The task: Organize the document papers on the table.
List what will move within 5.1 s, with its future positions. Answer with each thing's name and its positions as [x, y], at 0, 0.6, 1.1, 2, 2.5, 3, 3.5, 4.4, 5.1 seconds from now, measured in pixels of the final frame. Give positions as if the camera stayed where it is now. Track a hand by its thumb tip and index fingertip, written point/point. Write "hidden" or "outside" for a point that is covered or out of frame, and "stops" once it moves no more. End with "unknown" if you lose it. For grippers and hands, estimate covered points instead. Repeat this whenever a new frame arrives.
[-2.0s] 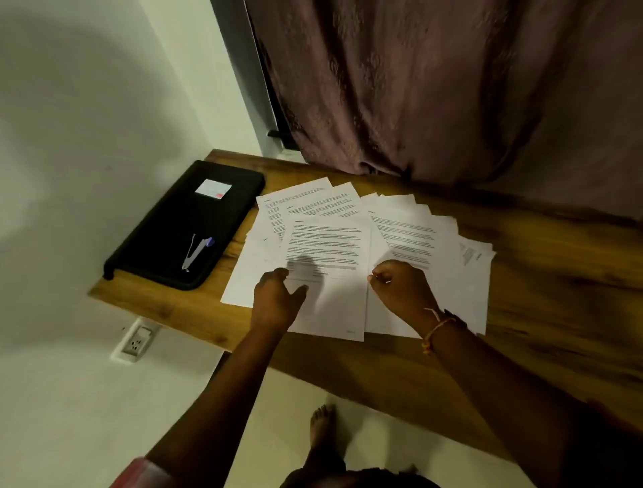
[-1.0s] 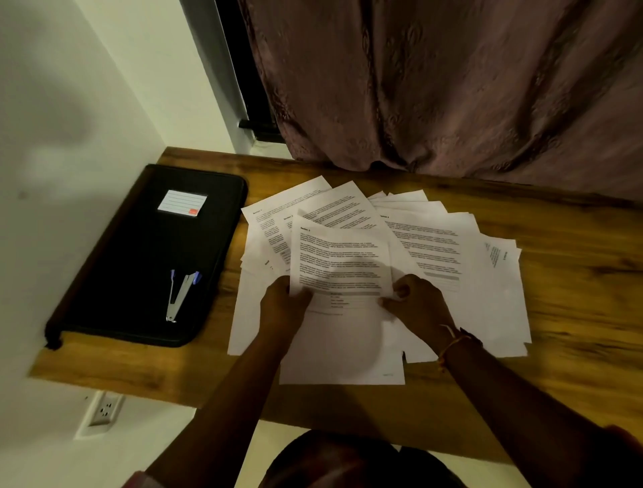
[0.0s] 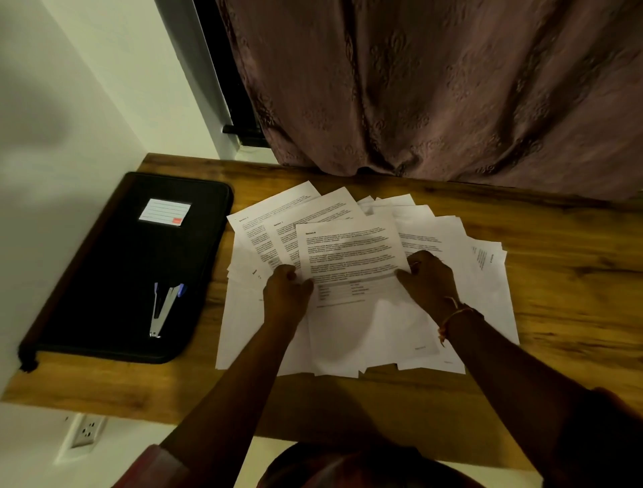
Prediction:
printed sheet with table: [364, 292] [386, 279] [391, 290] [411, 309] [403, 301] [403, 301] [403, 301] [403, 301] [383, 306]
printed section sheet: [316, 213] [327, 220] [358, 216] [335, 216] [460, 258] [613, 329] [594, 319] [602, 309] [602, 309]
left hand: [311, 278]/[293, 266] [326, 268]/[311, 254] [334, 279]/[334, 256] [288, 222]/[288, 216] [429, 268]/[427, 259] [584, 335]/[573, 304] [560, 331]/[555, 312] [345, 300]/[313, 286] [329, 297]/[306, 274]
right hand: [397, 269]/[404, 263] [426, 279]/[422, 260] [440, 293]/[438, 279] [448, 289]/[461, 269] [554, 273]/[534, 278] outside [638, 349]/[641, 338] [386, 306]/[392, 275] [358, 320]/[359, 284]

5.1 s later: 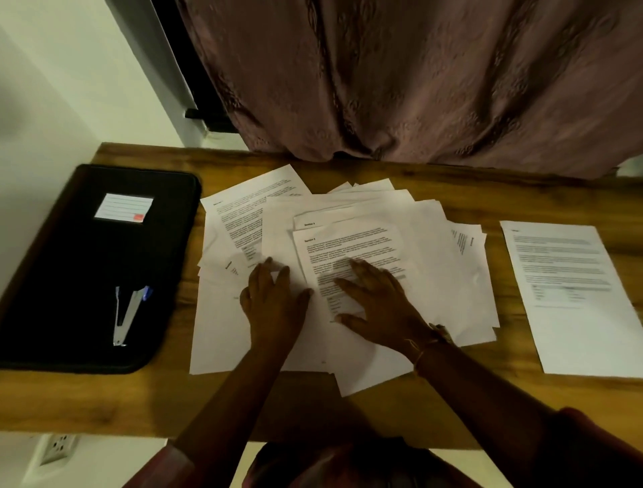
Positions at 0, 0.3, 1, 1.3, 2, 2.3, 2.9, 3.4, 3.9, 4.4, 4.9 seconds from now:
printed Section 4 sheet: [327, 218] [327, 218] [320, 215] [324, 216] [311, 165] [369, 114] [623, 310] [631, 335] [638, 335] [630, 330] [630, 330]
left hand: [308, 291]/[283, 268] [316, 279]/[308, 267] [321, 239]/[325, 254] [329, 246]/[331, 254] [258, 127]/[255, 104] [290, 86]/[263, 57] [570, 289]/[568, 259] [574, 337]/[570, 300] [578, 334]/[566, 291] [472, 303]/[442, 264] [327, 291]/[298, 278]
right hand: [338, 314]/[339, 276] [335, 312]/[337, 277] [341, 303]/[353, 271] [340, 305]/[351, 273] [348, 293]/[359, 262] [430, 222]/[433, 206] outside outside [628, 337]/[630, 307] [518, 308]/[507, 282] [378, 315]/[386, 278]

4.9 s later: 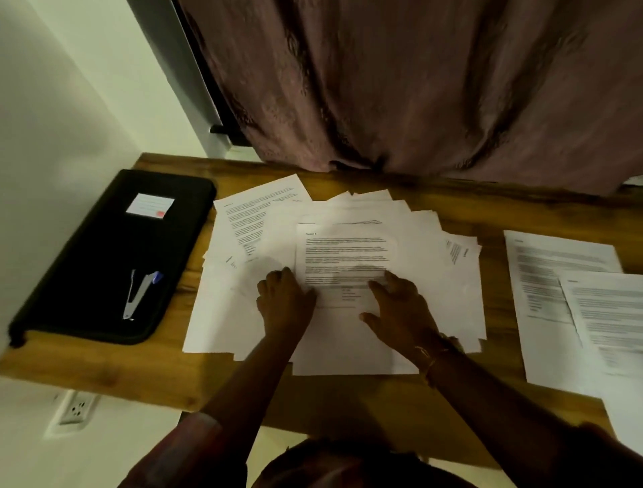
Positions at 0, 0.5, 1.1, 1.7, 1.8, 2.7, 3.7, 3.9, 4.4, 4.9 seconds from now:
printed sheet with table: [352, 292] [356, 295] [355, 297] [360, 299] [362, 301] [423, 335] [348, 299] [332, 293] [333, 300] [333, 300]
printed section sheet: hidden [324, 235] [324, 235] [324, 235] [324, 235] [430, 254] [314, 221] [300, 203] [253, 110] [426, 239]
left hand: [314, 288]/[289, 275] [333, 285]/[326, 274] [337, 267]/[315, 251] [339, 261]/[310, 250] [342, 259]/[313, 254] [425, 306]/[429, 286] [304, 248]/[302, 245] [253, 207]/[256, 201] [161, 89]/[173, 74] [389, 217]/[396, 213]
right hand: [361, 314]/[373, 281] [363, 316]/[374, 283] [365, 314]/[374, 281] [365, 314]/[375, 282] [366, 315]/[378, 283] [423, 331]/[445, 298] [342, 310]/[361, 279] [332, 310]/[351, 278] [330, 298]/[351, 273] [533, 254]/[531, 246]

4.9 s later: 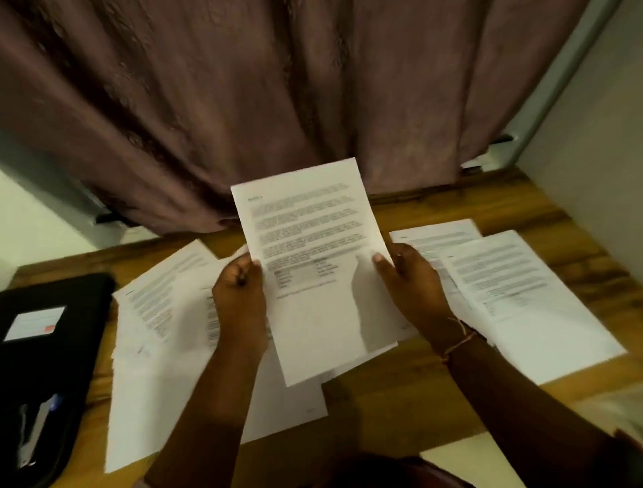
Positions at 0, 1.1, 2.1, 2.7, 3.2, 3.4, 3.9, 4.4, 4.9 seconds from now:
printed sheet with table: [276, 402] [276, 402] [276, 402] [276, 402] [276, 402] [239, 351] [231, 356] [235, 355] [232, 345]
printed section sheet: [313, 267] [603, 307] outside [467, 274] stops
titled transcript sheet: [176, 318] [176, 318] [176, 318] [176, 318] [176, 318] [176, 318] [176, 318] [177, 304] [171, 274]
left hand: [264, 263]/[270, 257] [516, 330]/[508, 303] [509, 330]/[499, 299] [352, 332]/[331, 309] [252, 350]/[218, 328] [240, 358]/[211, 336] [205, 344]/[175, 333] [197, 331]/[165, 330] [149, 288]/[139, 286]
right hand: [383, 255]/[387, 247] [541, 307]/[544, 286] [521, 293]/[531, 272] [361, 308]/[363, 284] [284, 334]/[301, 311] [281, 341]/[297, 316] [283, 343]/[300, 312] [284, 344]/[285, 317] [283, 340]/[285, 312]

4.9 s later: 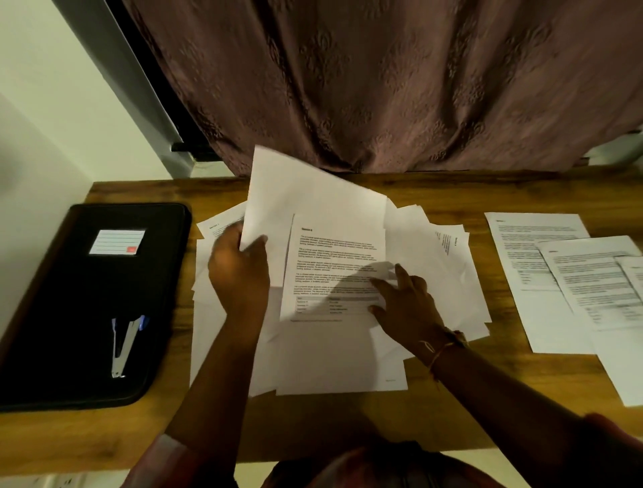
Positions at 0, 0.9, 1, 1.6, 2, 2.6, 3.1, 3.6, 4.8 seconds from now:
printed sheet with table: [340, 302] [324, 301] stops
printed Section 4 sheet: [601, 307] [601, 307] [601, 307] [601, 307] [601, 307] [601, 307] [601, 307] [601, 307] [581, 239]
printed section sheet: [633, 274] [633, 274] [633, 274] [633, 274] [633, 274] [633, 274] [633, 274] [633, 274] outside
titled transcript sheet: [291, 216] [365, 287] [357, 267] [327, 255] [326, 283] [351, 291] [401, 282] [522, 316] [558, 346]
left hand: [265, 227]/[250, 223] [325, 340]/[321, 315] [309, 313]/[287, 289] [309, 271]/[303, 253] [292, 257]/[294, 232] [305, 253]/[302, 238] [365, 244]/[363, 232] [496, 286]/[487, 263] [542, 320]/[534, 304]
right hand: [371, 306]/[373, 278] [410, 275]/[402, 263] [407, 274]/[405, 267] [347, 296]/[338, 292] [372, 247]/[396, 221] [388, 261]/[388, 253] [464, 257]/[458, 249] [594, 294]/[591, 281] [610, 298]/[609, 281]

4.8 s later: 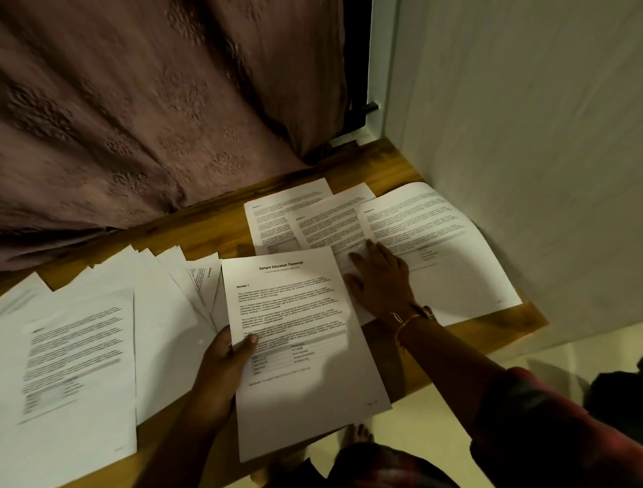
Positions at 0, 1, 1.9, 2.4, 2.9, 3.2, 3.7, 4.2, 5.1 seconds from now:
printed sheet with table: [70, 387] [70, 387] [70, 387] [70, 387] [44, 406] [39, 406] [33, 410] [47, 406] [47, 406]
printed Section 4 sheet: [332, 226] [320, 215] stops
printed section sheet: [442, 257] [392, 238] stops
titled transcript sheet: [299, 347] [331, 314] [341, 305] [341, 305] [341, 305] [341, 305] [341, 305] [341, 305] [331, 309]
loose pile of papers: [106, 352] [106, 352] [106, 352] [131, 354] [108, 370] [92, 376] [70, 387] [48, 397] [48, 397]
left hand: [256, 335]/[257, 319] [298, 319]/[279, 294] [166, 379]/[128, 358] [88, 398]/[52, 373] [64, 415]/[34, 387] [61, 413]/[32, 386] [60, 414]/[29, 388] [99, 400]/[73, 374] [294, 331]/[279, 314]
right hand: [349, 279]/[356, 260] [356, 299]/[364, 280] [192, 334]/[209, 301] [155, 352]/[180, 315] [119, 378]/[146, 340] [95, 393]/[126, 354] [86, 394]/[117, 352] [108, 378]/[131, 333] [332, 321]/[339, 295]

